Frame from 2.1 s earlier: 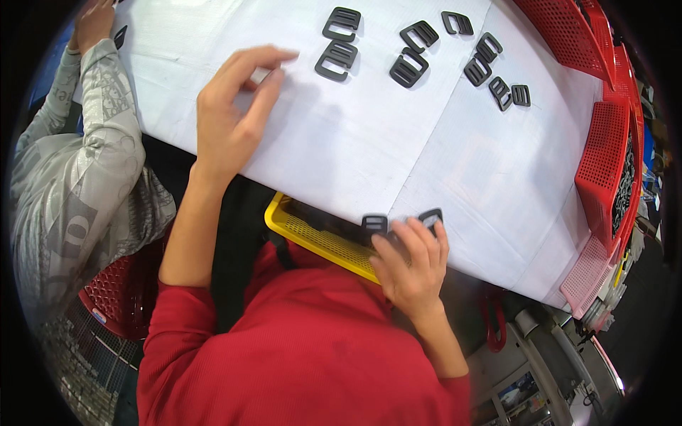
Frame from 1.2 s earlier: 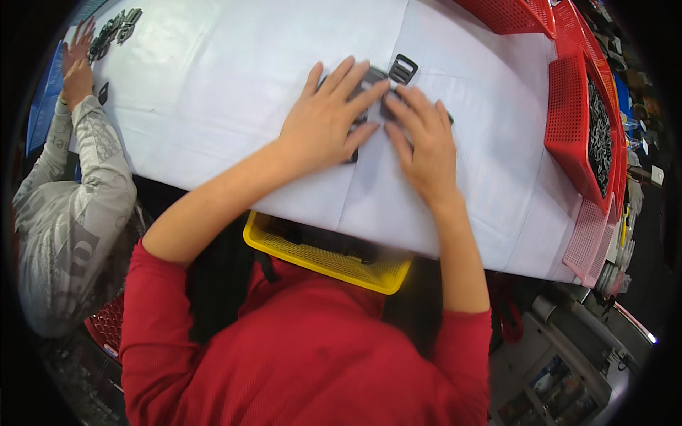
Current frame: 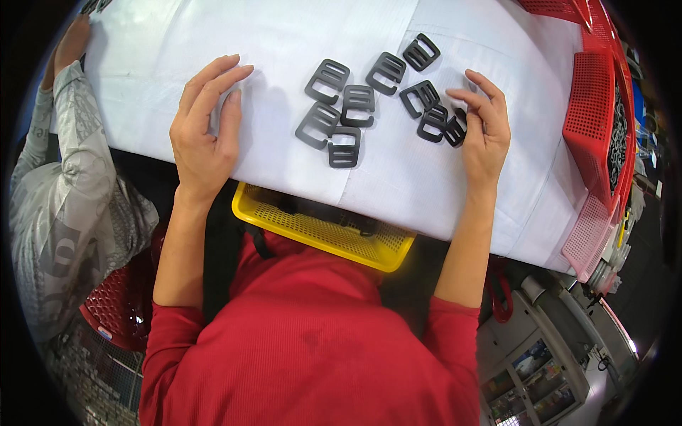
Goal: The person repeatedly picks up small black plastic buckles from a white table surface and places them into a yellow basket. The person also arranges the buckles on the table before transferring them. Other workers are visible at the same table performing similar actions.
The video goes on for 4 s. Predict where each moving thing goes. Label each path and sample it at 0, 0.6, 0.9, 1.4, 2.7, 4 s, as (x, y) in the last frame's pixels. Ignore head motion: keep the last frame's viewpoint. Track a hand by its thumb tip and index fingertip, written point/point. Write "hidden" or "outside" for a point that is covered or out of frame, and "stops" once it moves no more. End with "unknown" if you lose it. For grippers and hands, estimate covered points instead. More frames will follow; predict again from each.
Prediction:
black plastic buckle: (420, 99) (420, 99) (408, 88) (409, 85) hidden hidden
left hand: (227, 99)/(244, 67) (228, 95)/(244, 72) (231, 99)/(250, 71) (273, 143)/(297, 119) outside unknown
right hand: (469, 111)/(449, 93) (478, 102)/(475, 79) (402, 88)/(416, 38) (386, 94)/(393, 48) (365, 128)/(360, 111) outside

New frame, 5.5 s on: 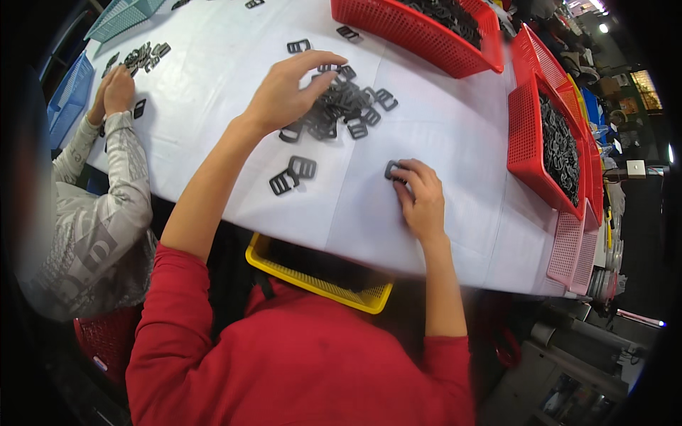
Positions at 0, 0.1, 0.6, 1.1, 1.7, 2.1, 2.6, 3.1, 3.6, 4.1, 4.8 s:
black plastic buckle: (303, 167) (303, 167) (307, 164) (326, 198) stops
black plastic buckle: (283, 182) (283, 182) (287, 176) (319, 181) (354, 186) stops
black plastic buckle: (395, 170) (383, 194) (379, 199) stops
black plastic buckle: hidden hidden hidden hidden hidden (353, 114) (339, 152) (322, 164) stops
black plastic buckle: hidden hidden hidden hidden hidden hidden hidden hidden (391, 102) (406, 110) (406, 110)
pile of black buckles: (341, 104) (341, 104) (341, 104) (322, 104) (327, 90) (327, 90) (327, 90) (318, 94) (326, 81) (319, 84) (305, 71)
left hand: (329, 81)/(341, 66) (312, 109)/(323, 91) (281, 192)/(285, 171) (314, 143)/(313, 124) (349, 111)/(351, 97) (348, 120)/(353, 103) (345, 138)/(346, 135) (358, 108)/(361, 93) (351, 110)/(352, 107) (337, 92)/(339, 91) (336, 79)/(343, 82)
right hand: (396, 184)/(397, 172) (387, 204)/(388, 192) (313, 179)/(308, 162) (336, 137)/(336, 129) (368, 121)/(368, 113) (371, 120)/(372, 112) (380, 137)/(378, 137) (371, 124)/(378, 113) (386, 114)/(389, 103) (358, 126)/(368, 111) (358, 129)/(362, 117)

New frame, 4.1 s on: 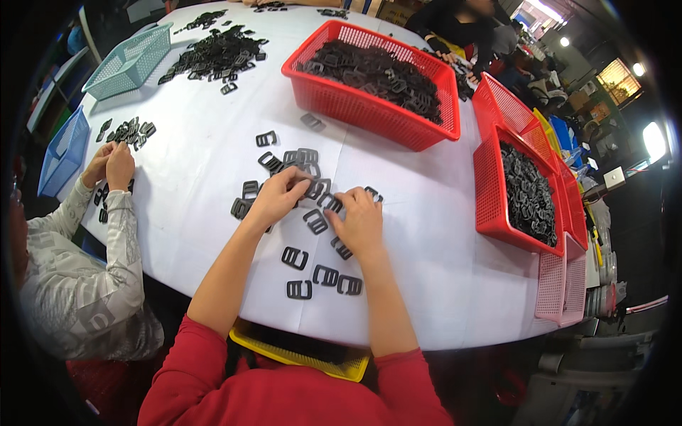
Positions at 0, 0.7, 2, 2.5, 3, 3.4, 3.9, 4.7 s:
black plastic buckle: (373, 195) (373, 195) (373, 195) (369, 190) (364, 190) (367, 190) (363, 200) (355, 218)
black plastic buckle: (331, 203) (334, 210) (362, 206) (360, 208) (360, 208) (360, 208) hidden hidden
black plastic buckle: hidden hidden (326, 177) (316, 191) hidden hidden hidden (284, 242)
pile of black buckles: (286, 181) (272, 171) stops
left hand: (305, 183)/(307, 181) (303, 172)/(310, 173) (323, 187)/(322, 181) (312, 187)/(313, 179) (330, 214)/(335, 196) (332, 219)/(335, 203) (312, 179)/(314, 174) (260, 239)/(269, 231)
right hand: (327, 214)/(335, 198) (327, 217)/(329, 206) (359, 210)/(360, 203) (371, 202)/(372, 190) (366, 199)/(368, 189) (364, 199)/(369, 187) (323, 230)/(325, 208) (364, 244)/(362, 233)

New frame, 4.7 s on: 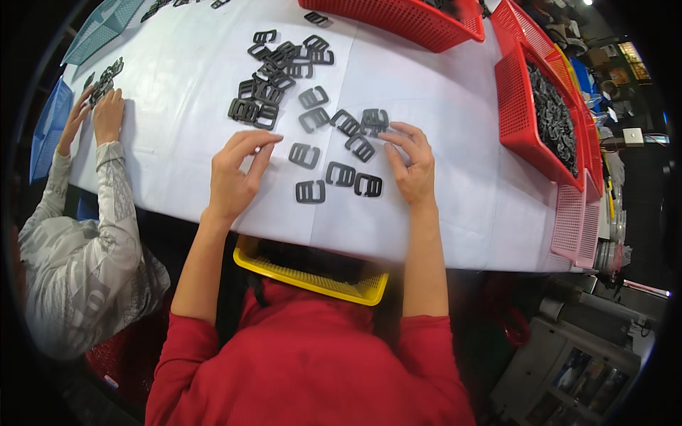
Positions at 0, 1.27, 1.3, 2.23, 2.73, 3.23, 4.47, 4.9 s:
black plastic buckle: (310, 192) (311, 201) (311, 206) (316, 211) (316, 211) (316, 211) hidden hidden
black plastic buckle: (304, 155) (304, 155) (304, 155) (304, 155) (304, 155) (304, 190) hidden hidden
left hand: (266, 146)/(276, 135) (329, 159)/(345, 129) (328, 160)/(343, 129) (258, 112)/(269, 100) (257, 114)/(267, 101) (269, 115)/(279, 105) (276, 126)/(286, 112) (299, 78)/(298, 49)
right hand: (386, 148)/(383, 135) (359, 150)/(353, 128) (361, 149)/(356, 127) (364, 158)/(358, 154) (344, 146)/(350, 113) (309, 179)/(317, 138) (343, 182)/(337, 171) (329, 46)/(313, 36)

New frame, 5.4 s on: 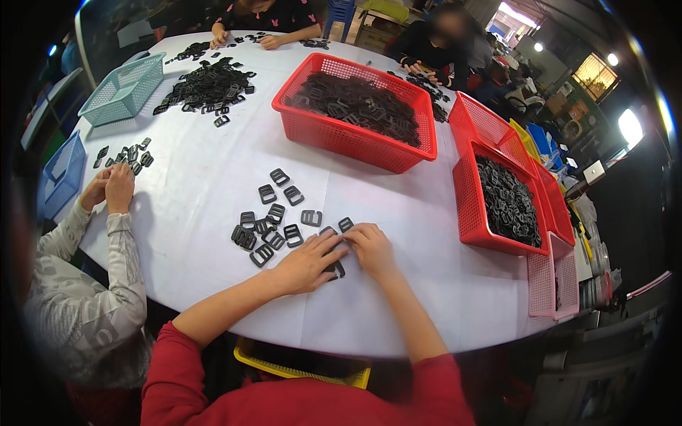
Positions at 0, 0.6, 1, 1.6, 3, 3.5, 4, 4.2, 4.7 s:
black plastic buckle: (346, 226) (371, 246) (354, 229) stops
black plastic buckle: (293, 195) (293, 195) (296, 195) (304, 205) stops
black plastic buckle: hidden hidden hidden hidden (327, 282) (341, 302) stops
black plastic buckle: hidden hidden hidden hidden hidden (320, 279) (329, 280) (326, 292) (326, 292)
black plastic buckle: hidden hidden hidden hidden hidden (311, 269) (306, 276) (300, 284) (303, 296)
left hand: (331, 276)/(344, 248) (317, 242)/(328, 234) (292, 204)/(298, 193) (319, 236)/(323, 223) (309, 269)/(321, 254) (311, 276)/(317, 255) (305, 276)/(310, 261) (300, 281)/(306, 268) (256, 300)/(265, 288)
right hand: (350, 241)/(344, 234) (375, 233)/(375, 227) (355, 228)/(356, 222) (348, 258)/(338, 245) (334, 294)/(335, 275) (348, 294)/(346, 281) (328, 284)/(330, 272) (345, 277)/(347, 264) (350, 311)/(352, 285)

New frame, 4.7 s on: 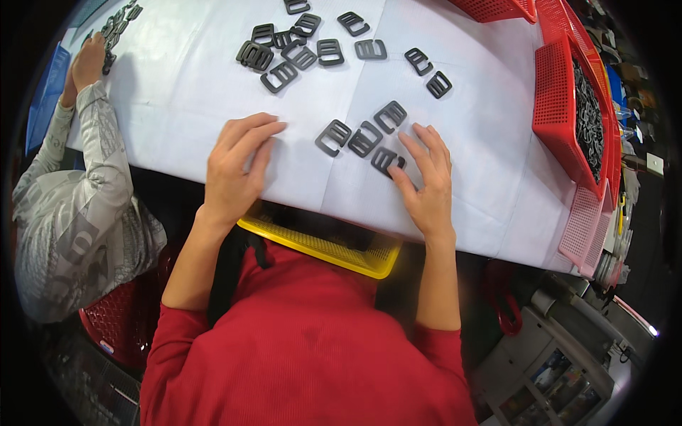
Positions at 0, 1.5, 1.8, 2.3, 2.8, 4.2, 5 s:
black plastic buckle: hidden outside (390, 23) hidden hidden hidden hidden
black plastic buckle: (297, 5) (297, 5) (297, 5) (297, 5) (297, 2) (396, 21) (396, 21)
pile of black buckles: (282, 49) (282, 49) (282, 49) (282, 49) (297, 48) (371, 119) (382, 117)
left hand: (266, 142)/(280, 124) (252, 158)/(264, 143) (251, 160)/(265, 144) (252, 154)/(265, 140) (310, 37)/(303, 12) (344, 129)/(373, 102) (359, 114)/(372, 92)
right hand: (393, 168)/(403, 134) outside (392, 20)/(390, 2) (368, 120)/(356, 98) (316, 263)/(308, 254) (374, 136)/(376, 117) (371, 163)/(384, 143)

